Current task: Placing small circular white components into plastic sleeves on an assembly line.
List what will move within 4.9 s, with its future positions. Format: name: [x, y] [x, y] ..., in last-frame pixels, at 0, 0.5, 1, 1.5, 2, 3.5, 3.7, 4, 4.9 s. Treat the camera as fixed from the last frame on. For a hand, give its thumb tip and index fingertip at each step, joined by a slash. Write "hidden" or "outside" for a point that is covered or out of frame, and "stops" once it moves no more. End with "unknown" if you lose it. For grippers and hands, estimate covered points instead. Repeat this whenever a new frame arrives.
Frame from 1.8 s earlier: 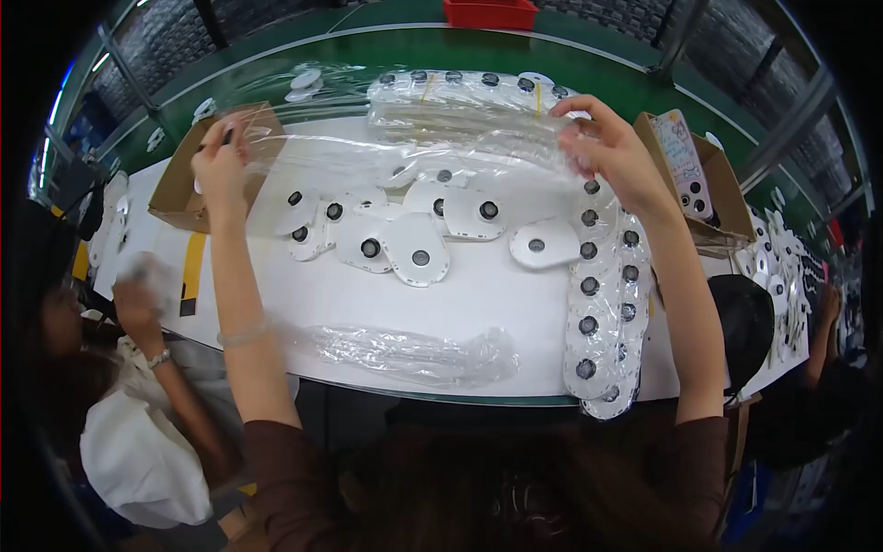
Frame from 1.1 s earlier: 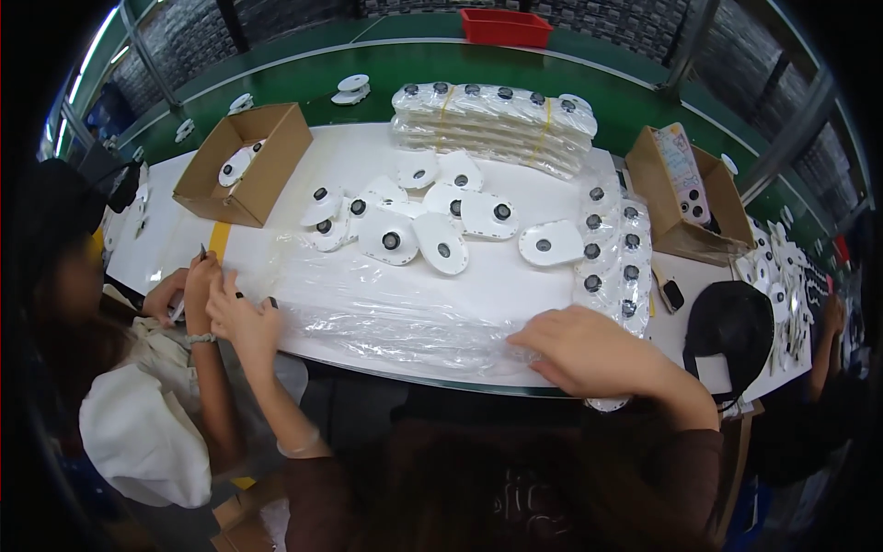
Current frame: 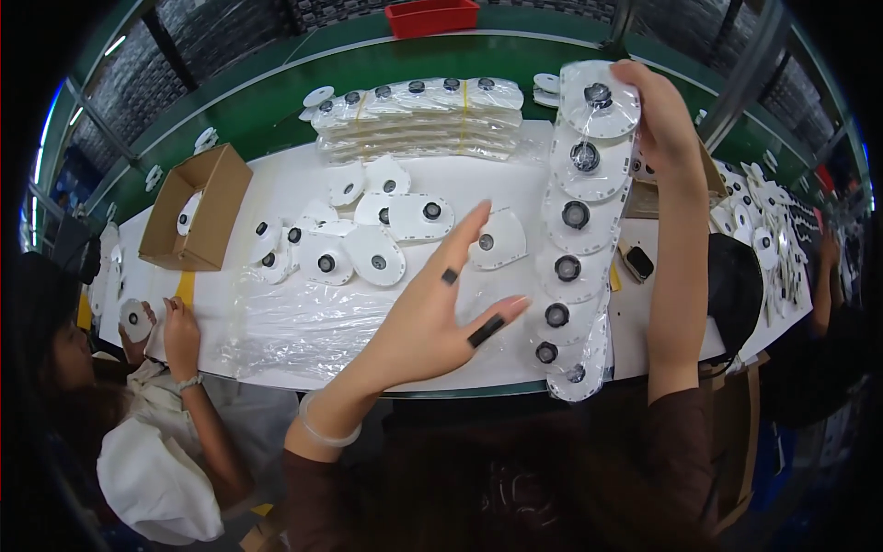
clear plastic sleeve for white components: [579, 214] [517, 227] [360, 227] [376, 251] [486, 284] [476, 320] [471, 327] [423, 324] [371, 315]
left hand: [516, 313]/[498, 214] [508, 265]/[573, 221] [283, 156]/[385, 115] [337, 218]/[399, 193] [480, 299]/[505, 274] [451, 304]/[515, 358] [406, 270]/[483, 241] [326, 193]/[351, 184] [302, 172]/[322, 191]
right hand: [612, 66]/[600, 76] [582, 114]/[583, 76] [458, 395]/[422, 352] [533, 295]/[498, 221] [562, 149]/[540, 141] [534, 231]/[527, 203] [541, 194]/[542, 180] [557, 164]/[555, 156] [401, 277]/[391, 253]

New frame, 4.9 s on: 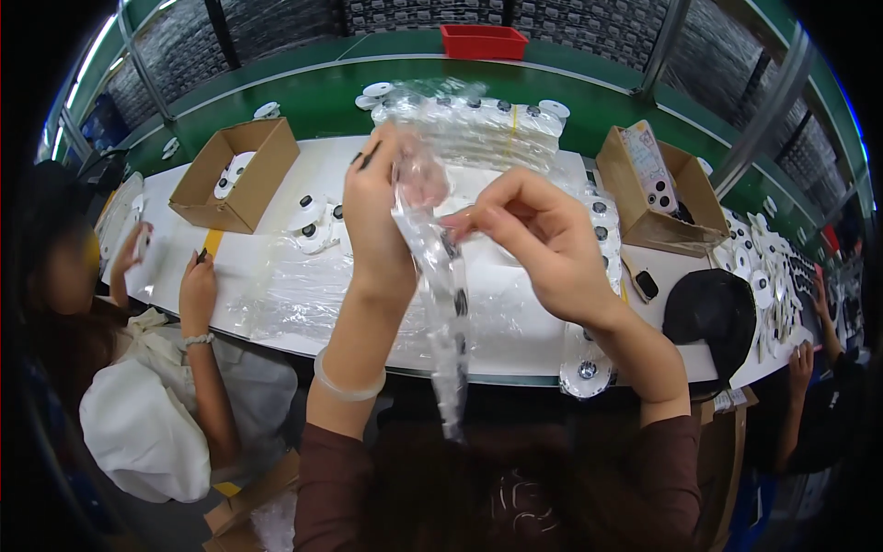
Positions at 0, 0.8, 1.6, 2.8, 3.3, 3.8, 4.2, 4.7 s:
clear plastic sleeve for white components: [439, 269] [480, 213] [481, 211] [413, 194] [377, 165] [424, 142] [432, 171] [432, 168]
left hand: [403, 139]/[419, 157] [468, 192]/[489, 182] [473, 188]/[491, 173] [384, 155]/[398, 153] [386, 165]/[386, 152] [413, 97]/[440, 70] [430, 131]/[417, 123] [417, 139]/[410, 134]
right hand: [481, 233]/[476, 213] [511, 166]/[513, 171] [541, 170]/[541, 166] [525, 245]/[538, 243] [520, 131]/[501, 123] [461, 47]/[445, 54] [465, 85]/[463, 86] [458, 114]/[448, 106]

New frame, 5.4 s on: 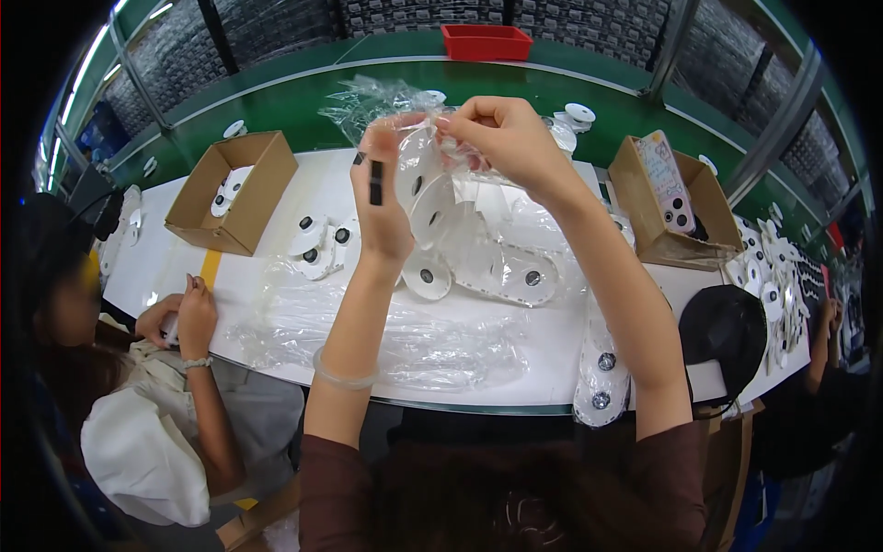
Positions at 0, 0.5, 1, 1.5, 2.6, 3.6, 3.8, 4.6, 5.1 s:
clear plastic sleeve for white components: [462, 221] [460, 219] [461, 224] [463, 222] [437, 233] [451, 216] [458, 215] [451, 198] [437, 194]
left hand: [382, 129]/[422, 121] [431, 150]/[440, 158] [406, 159]/[411, 155] [405, 163]/[351, 139] [318, 207]/[319, 214] [341, 161]/[340, 172] [332, 171]/[341, 174] [323, 170]/[337, 167] [329, 164]/[335, 163]
right hand: [443, 125]/[457, 139] [465, 95]/[472, 95] [457, 92]/[492, 91] [465, 111]/[463, 137] [553, 224]/[557, 228] [557, 169]/[557, 175] [581, 178]/[580, 176] [574, 216]/[582, 200] [552, 197]/[552, 183]

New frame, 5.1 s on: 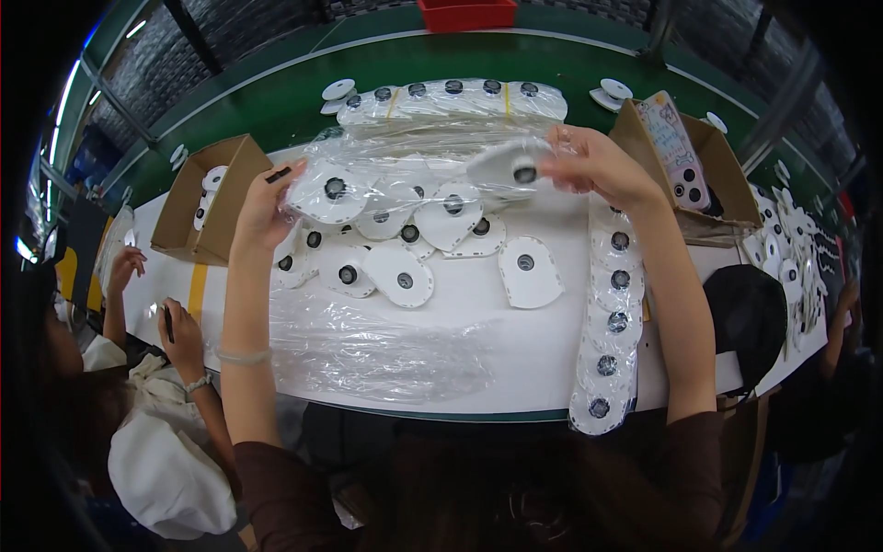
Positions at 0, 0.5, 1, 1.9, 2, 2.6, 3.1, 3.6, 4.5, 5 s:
clear plastic sleeve for white components: [421, 177] [448, 169] [452, 165] [358, 344] [357, 341] [308, 357] stops
clear plastic sleeve for white components: [610, 309] [610, 309] [610, 309] [610, 309] [610, 309] [610, 309] [620, 305] [519, 278] [368, 338] [306, 398]
left hand: [295, 162]/[302, 159] [340, 173]/[330, 169] [330, 157]/[346, 153] [254, 319]/[252, 314] [257, 320]/[254, 314] [338, 266]/[289, 222] [400, 285]/[353, 209] [514, 285]/[517, 238] [302, 330]/[386, 268] [214, 373]/[227, 315]
right hand: [542, 175]/[543, 157] [552, 151]/[549, 142] [536, 164]/[532, 178] [490, 380]/[434, 366] [491, 379]/[436, 365] [649, 283]/[656, 247] [624, 278]/[646, 233] [558, 295]/[558, 181] [514, 278]/[489, 229] [522, 473]/[503, 469]

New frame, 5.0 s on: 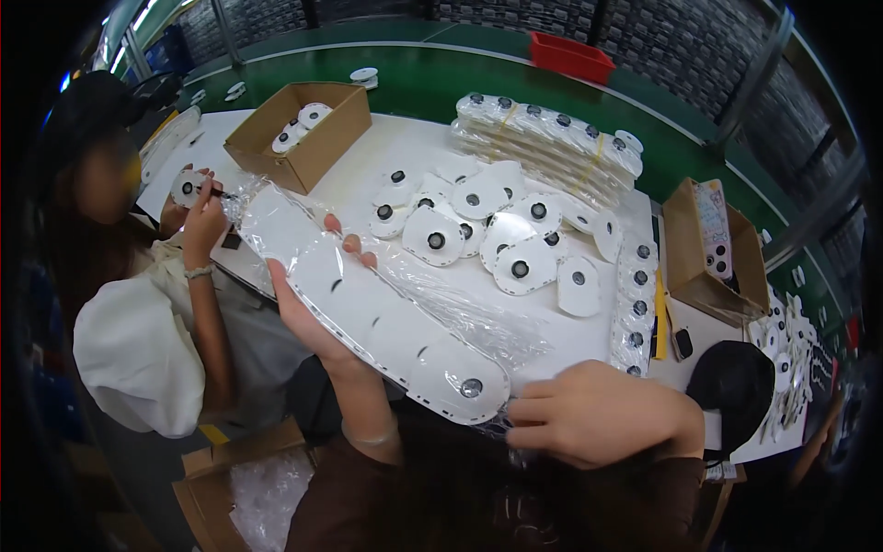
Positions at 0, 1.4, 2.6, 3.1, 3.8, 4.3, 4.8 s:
clear plastic sleeve for white components: [370, 315] [522, 330] [548, 333] [568, 332] [555, 338] [610, 324] [571, 345]
left hand: [272, 263]/[313, 215] [494, 320]/[502, 308] [517, 326]/[522, 342] [527, 324]/[529, 345] [498, 323]/[512, 324] [607, 365]/[597, 258] [547, 316]/[594, 290]
right hand: [543, 448]/[530, 438] [595, 297]/[575, 272] [635, 274]/[609, 258] [649, 227]/[629, 241] [658, 268]/[640, 263] [657, 293]/[659, 289] [620, 324]/[631, 301]

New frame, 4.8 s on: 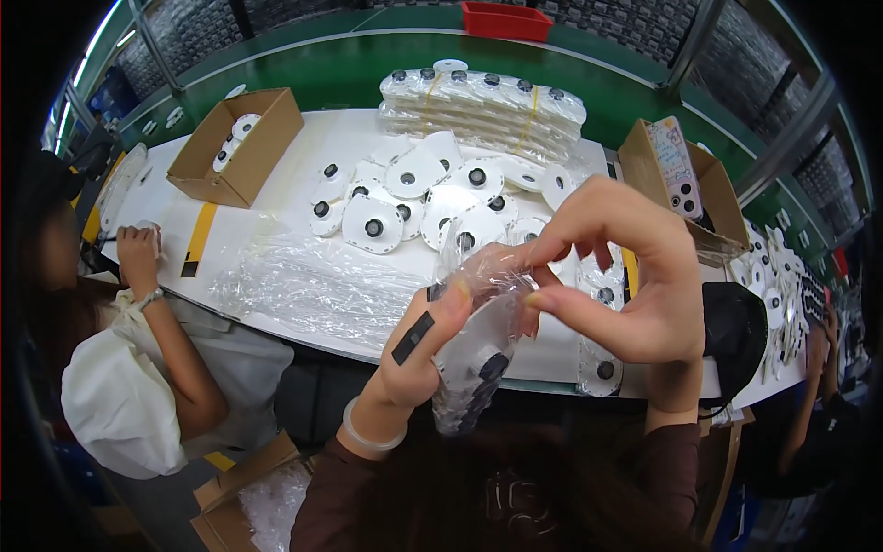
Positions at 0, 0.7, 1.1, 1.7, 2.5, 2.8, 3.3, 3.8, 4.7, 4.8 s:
clear plastic sleeve for white components: [480, 331] [468, 344] [442, 319] [401, 244] [369, 215] [387, 208] [363, 194] [412, 152] [501, 188] [518, 200]
left hand: [458, 299]/[525, 256] [377, 323]/[418, 298] [382, 246]/[434, 246] [369, 152]/[397, 145] [288, 97]/[310, 104] [264, 101]/[293, 105] [242, 112]/[263, 107] [294, 60]/[359, 56] [429, 120]/[424, 95] [395, 125]/[389, 39]
right hand: [550, 292]/[558, 264] [551, 229]/[547, 228] [594, 202]/[569, 189] [500, 384]/[516, 303] [446, 370]/[452, 341] [516, 306]/[521, 300] [571, 290]/[588, 257] [455, 127]/[447, 117] [539, 43]/[516, 45] [522, 54]/[495, 64]

